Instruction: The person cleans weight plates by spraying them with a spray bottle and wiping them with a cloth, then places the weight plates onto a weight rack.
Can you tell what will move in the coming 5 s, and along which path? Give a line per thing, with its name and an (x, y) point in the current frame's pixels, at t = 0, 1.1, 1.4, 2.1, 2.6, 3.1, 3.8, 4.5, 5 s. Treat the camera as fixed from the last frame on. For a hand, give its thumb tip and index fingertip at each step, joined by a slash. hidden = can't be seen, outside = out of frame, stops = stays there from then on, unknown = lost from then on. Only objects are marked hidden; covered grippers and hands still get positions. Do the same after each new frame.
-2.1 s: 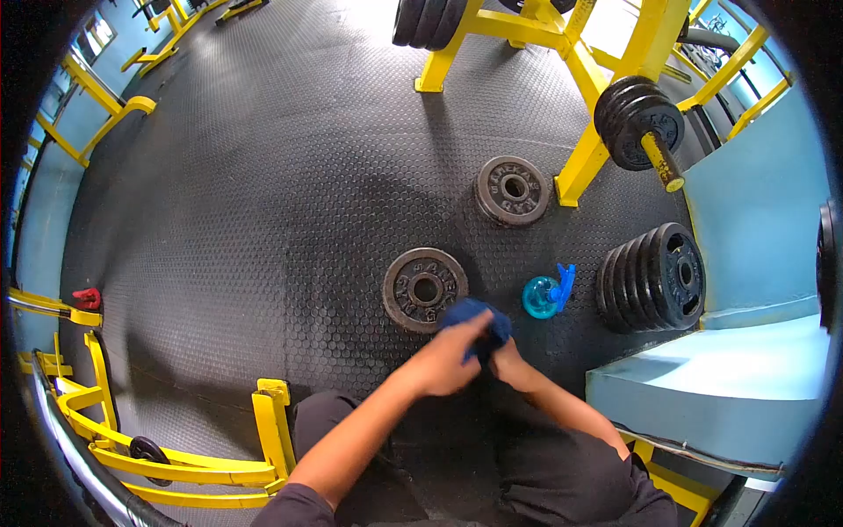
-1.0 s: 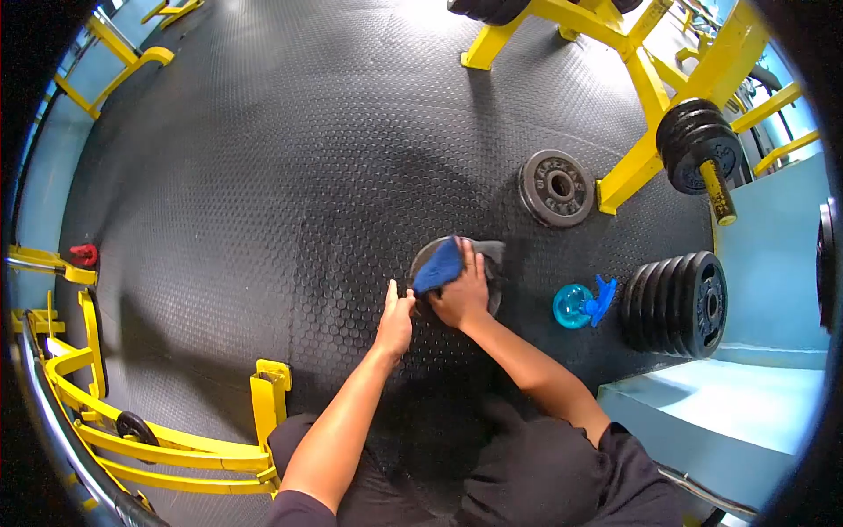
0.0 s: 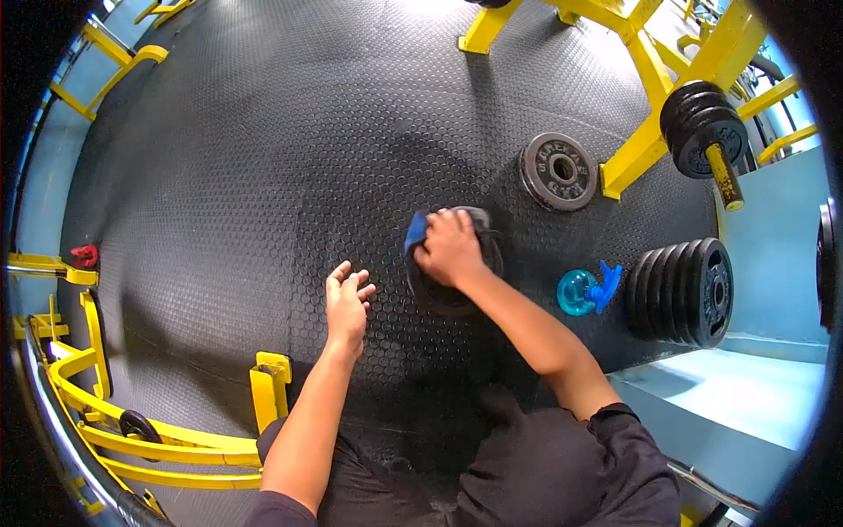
round iron weight plate: (452, 263) (452, 263) (454, 267) (463, 305) (426, 312) (437, 305) (436, 303) (474, 307) (647, 261)
blue and gray cloth: (437, 232) (509, 247) (538, 333) (522, 331) (436, 269) (465, 301) (480, 345) (468, 332) (468, 332)
left hand: (351, 274)/(349, 264) (451, 321)/(451, 280) (478, 321)/(468, 272) (481, 289)/(483, 309) (405, 287)/(429, 285) (405, 276)/(449, 282) (427, 281)/(427, 279) (453, 310)/(452, 304) (639, 237)/(634, 240)
right hand: (419, 250)/(430, 229) (509, 239)/(506, 241) (588, 312)/(551, 298) (527, 366)/(514, 325) (416, 287)/(422, 252) (445, 317)/(449, 297) (506, 366)/(510, 363) (534, 301)/(503, 290) (702, 279)/(685, 277)

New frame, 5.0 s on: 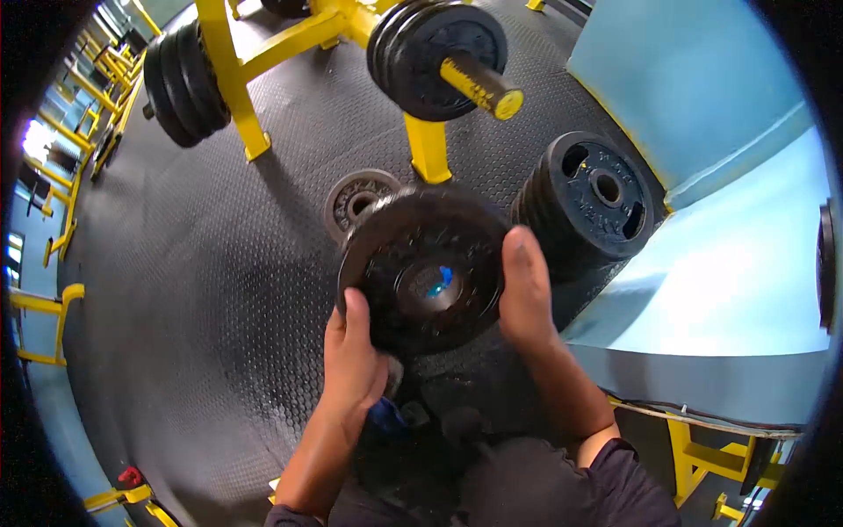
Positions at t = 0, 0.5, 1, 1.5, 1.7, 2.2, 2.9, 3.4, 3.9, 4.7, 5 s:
round iron weight plate: (427, 271) (502, 105) (493, 97) (466, 71) stops
round iron weight plate: (362, 206) (362, 206) (362, 206) (362, 206) (362, 206) (363, 208) (354, 243) (314, 356) stops
blue spray bottle: (439, 282) (439, 282) (439, 282) (439, 282) (439, 282) (439, 282) (439, 282) (439, 282) (439, 282) (378, 388) (367, 392)
left hand: (351, 290)/(380, 275) (442, 83)/(454, 93) (463, 90)/(429, 89) (434, 73)/(359, 74) (435, 81)/(365, 80) (349, 221)/(315, 219) (338, 250)/(309, 255) (299, 363)/(276, 369) (329, 382)/(310, 365) (368, 439)/(353, 418) (358, 445)/(341, 426)
right hand: (511, 235)/(491, 247) (586, 90)/(557, 100) (560, 75)/(536, 74) (523, 53)/(486, 55) (521, 54)/(484, 55) (394, 203)/(417, 185) (359, 248)/(387, 206) (310, 352)/(323, 319) (482, 295)/(501, 247) (355, 393)/(334, 372) (349, 399)/(331, 386)

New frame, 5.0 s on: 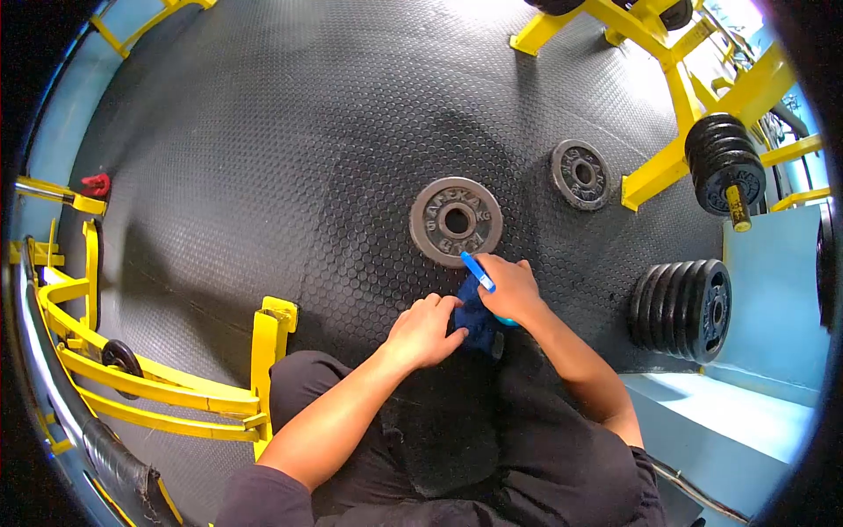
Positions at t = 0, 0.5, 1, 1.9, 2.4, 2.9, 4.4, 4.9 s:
blue and gray cloth: (476, 316) (476, 316) (476, 316) (501, 297) (518, 252) (461, 223) (484, 227) (495, 305)
blue spray bottle: (495, 295) (502, 297) (520, 314) (591, 291) stops
right hand: (483, 288)/(476, 263) (488, 280)/(492, 267) (510, 290)/(513, 279) (565, 347)/(571, 336) (495, 276)/(500, 253) (430, 219)/(451, 195) (493, 234)/(497, 222) (518, 320)/(518, 303)

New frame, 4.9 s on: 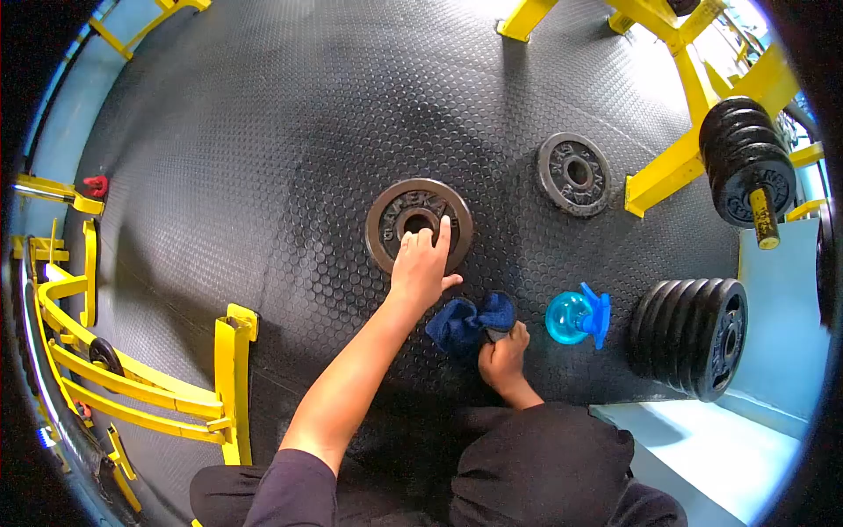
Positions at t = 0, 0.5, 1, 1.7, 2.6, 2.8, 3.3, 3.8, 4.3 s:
round iron weight plate: (419, 228) (444, 264) (381, 290) (386, 270) (384, 275) (385, 277) (377, 273) stops
blue and gray cloth: (469, 323) (474, 323) (370, 237) (417, 292) (427, 337) (427, 337) (439, 297) (472, 297) (420, 259)
left hand: (458, 280)/(444, 217) (467, 293)/(440, 246) (357, 246)/(362, 228) (320, 268)/(350, 246) (334, 270)/(332, 262) (344, 275)/(327, 261) (415, 327)/(417, 304) (470, 356)/(481, 316) (345, 273)/(346, 262)
right hand: (489, 344)/(490, 324) (493, 340)/(491, 320) (371, 263)/(361, 232) (391, 352)/(393, 315) (481, 364)/(493, 369) (549, 349)/(563, 356) (410, 343)/(417, 310) (422, 346)/(422, 319) (394, 304)/(410, 262)

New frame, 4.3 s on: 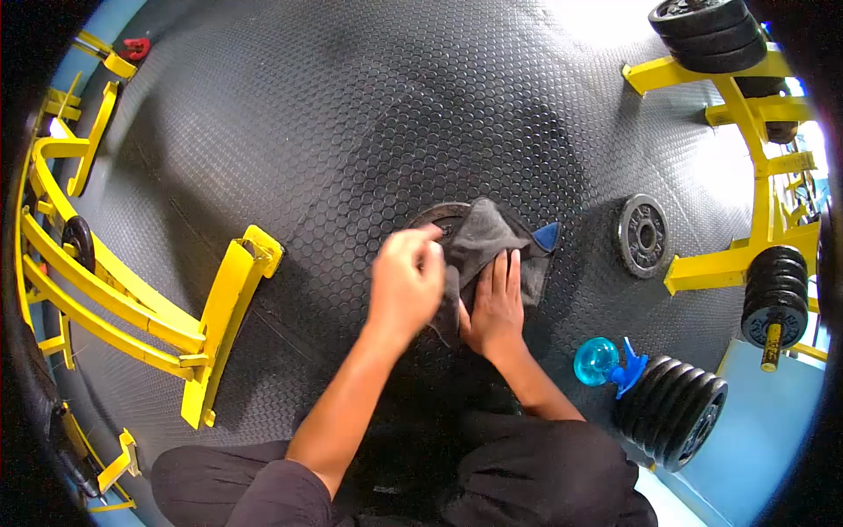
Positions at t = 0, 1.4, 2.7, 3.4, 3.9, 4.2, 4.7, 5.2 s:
round iron weight plate: (452, 250) (452, 250) (506, 263) (753, 368) (767, 361) (773, 345) (769, 338) (769, 338)
blue and gray cloth: (493, 257) (486, 254) (493, 346) stops
left hand: (440, 250)/(438, 237) (389, 243)/(376, 218) (499, 271)/(448, 221) (774, 342)/(757, 317) (785, 349)/(772, 321) (781, 336)/(784, 312) (768, 309)/(769, 292) (646, 237)/(644, 203)
right hand: (458, 295)/(491, 259) (494, 288)/(518, 254) (525, 269)/(567, 246) (779, 396)/(776, 385) (790, 382)/(790, 375) (794, 366)/(795, 355) (778, 412)/(779, 405) (647, 245)/(665, 257)

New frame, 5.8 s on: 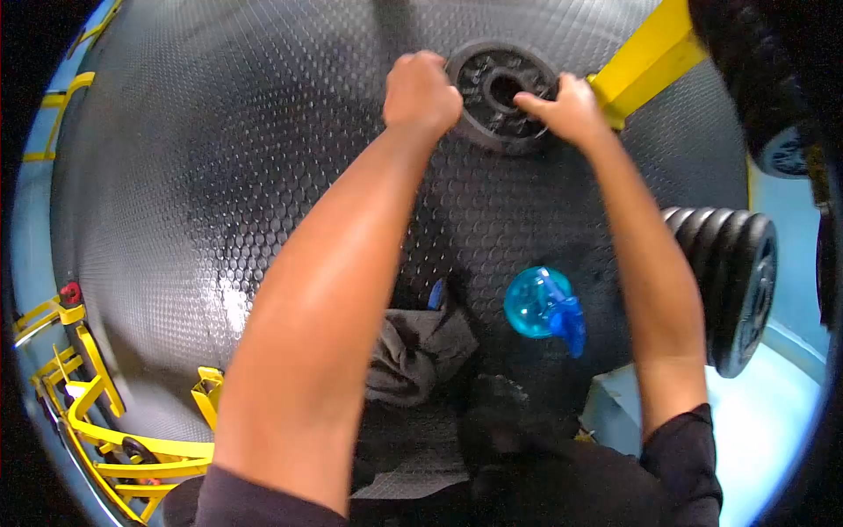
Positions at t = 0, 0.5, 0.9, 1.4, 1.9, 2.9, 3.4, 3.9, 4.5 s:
round iron weight plate: (503, 94) (402, 178) (353, 229) (341, 241) stops
blue and gray cloth: (419, 348) (419, 348) (419, 348) (419, 348) (419, 348) (407, 356) (435, 316) (435, 287) (370, 250)
blue spray bottle: (544, 306) (544, 306) (544, 306) (451, 338) (455, 324) (453, 360) (576, 253) stops
left hand: (467, 95)/(433, 61) (382, 178)/(347, 130) (300, 234)/(280, 208) (350, 325)/(350, 328) (351, 312)/(340, 313) (384, 346)/(370, 308) (448, 378)/(478, 337) (462, 386)/(513, 308) (275, 259)/(263, 220)
right hand: (517, 103)/(564, 81) (461, 198)/(479, 163) (559, 353)/(597, 262) (424, 317)/(416, 269) (407, 293)/(408, 270) (427, 336)/(428, 302) (587, 252)/(608, 239) (440, 334)/(439, 293) (307, 249)/(312, 186)

